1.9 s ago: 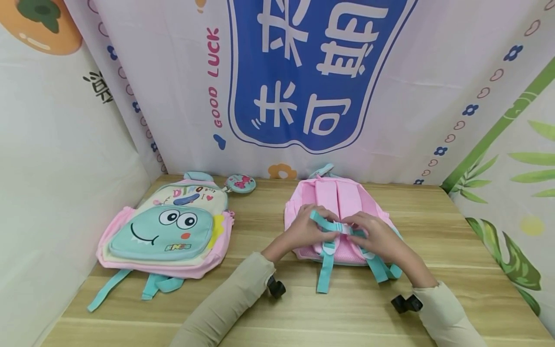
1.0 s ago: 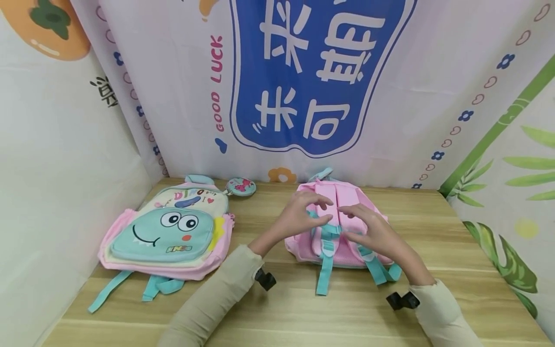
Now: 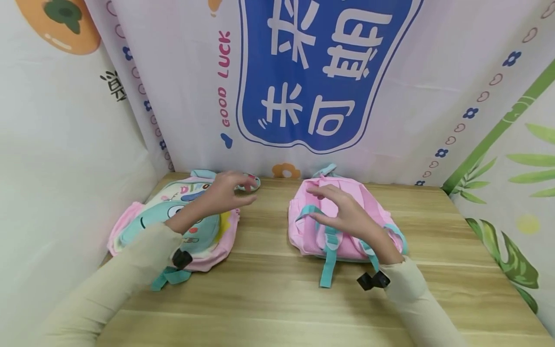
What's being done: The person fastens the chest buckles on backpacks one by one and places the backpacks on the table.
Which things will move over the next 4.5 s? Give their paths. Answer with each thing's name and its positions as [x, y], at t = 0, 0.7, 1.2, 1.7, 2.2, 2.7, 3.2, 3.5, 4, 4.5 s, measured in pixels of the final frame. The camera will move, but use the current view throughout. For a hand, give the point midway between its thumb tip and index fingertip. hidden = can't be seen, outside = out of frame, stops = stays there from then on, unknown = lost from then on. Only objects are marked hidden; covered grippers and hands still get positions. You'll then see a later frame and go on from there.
pink backpack with teal dinosaur face: [178, 222] [178, 222] [178, 222] [178, 222] [178, 223] [178, 223] [178, 223] [181, 223] [193, 222] [200, 221]
left hand: [250, 194] [204, 200] [171, 207] [146, 218] [141, 220] [137, 223] [140, 226] [144, 227] [153, 228] [158, 228]
right hand: [302, 204] [256, 211] [239, 217] [232, 223] [225, 229] [223, 232] [222, 232] [224, 233] [232, 232] [238, 230]

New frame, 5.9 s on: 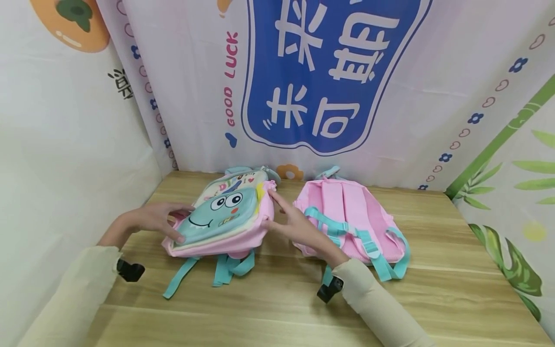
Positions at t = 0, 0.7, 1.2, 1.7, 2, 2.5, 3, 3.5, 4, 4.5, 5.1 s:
pink backpack with teal dinosaur face: [224, 214] [233, 211] [243, 209] [247, 205] [252, 203] [256, 200] [256, 199] [252, 198] [250, 198] stops
left hand: [182, 224] [192, 222] [203, 221] [211, 223] [218, 224] [226, 225] [231, 231] [227, 230] [224, 208] [232, 161] [233, 169]
right hand: [258, 204] [263, 193] [265, 184] [263, 176] [261, 172] [256, 168] [245, 164] [239, 164] [237, 165] stops

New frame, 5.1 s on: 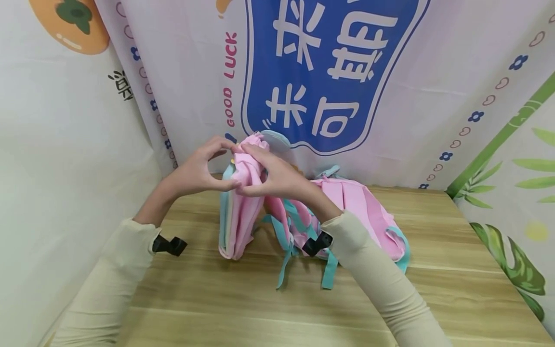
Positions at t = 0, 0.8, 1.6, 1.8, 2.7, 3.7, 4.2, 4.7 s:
pink backpack with teal dinosaur face: [245, 198] [241, 197] [230, 195] [227, 194] [220, 193] [214, 195] [214, 200] [216, 205]
left hand: [232, 169] [227, 169] [205, 167] [201, 168] [190, 165] [180, 166] [176, 173] [174, 179]
right hand: [233, 166] [228, 170] [232, 180] [235, 182] [245, 194] [236, 219] [239, 224] [241, 226]

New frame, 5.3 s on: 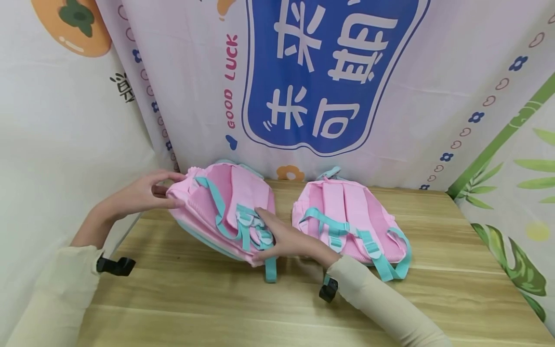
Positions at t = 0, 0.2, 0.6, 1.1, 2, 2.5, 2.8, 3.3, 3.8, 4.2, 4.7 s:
pink backpack with teal dinosaur face: [224, 211] [226, 211] [230, 212] [232, 216] [234, 219] [242, 221] [244, 221] [248, 221] [250, 222] [250, 222] hidden
left hand: [178, 192] [180, 195] [183, 200] [182, 209] [180, 222] [185, 229] [189, 231] [194, 235] [195, 235] [195, 233] [209, 216]

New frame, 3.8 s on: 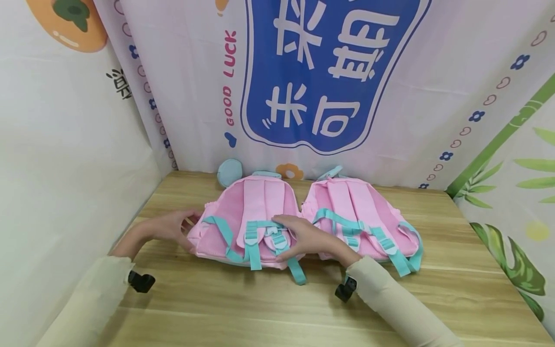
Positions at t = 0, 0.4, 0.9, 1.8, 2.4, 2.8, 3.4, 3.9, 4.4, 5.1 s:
left hand: [194, 234] [193, 232] [207, 215] [252, 222] [259, 227] [260, 228] [260, 229] [260, 229] [258, 228] [263, 231]

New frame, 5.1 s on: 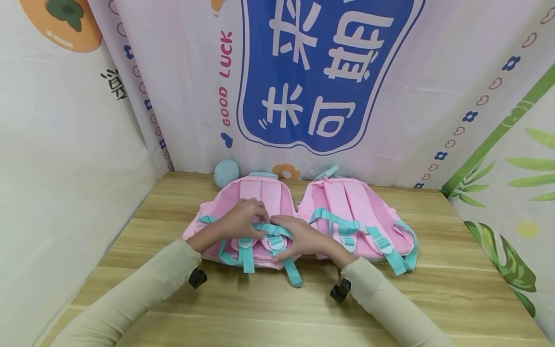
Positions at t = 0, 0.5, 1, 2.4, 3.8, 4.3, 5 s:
left hand: [260, 231] [261, 231] [255, 227] [243, 222] [234, 221] stops

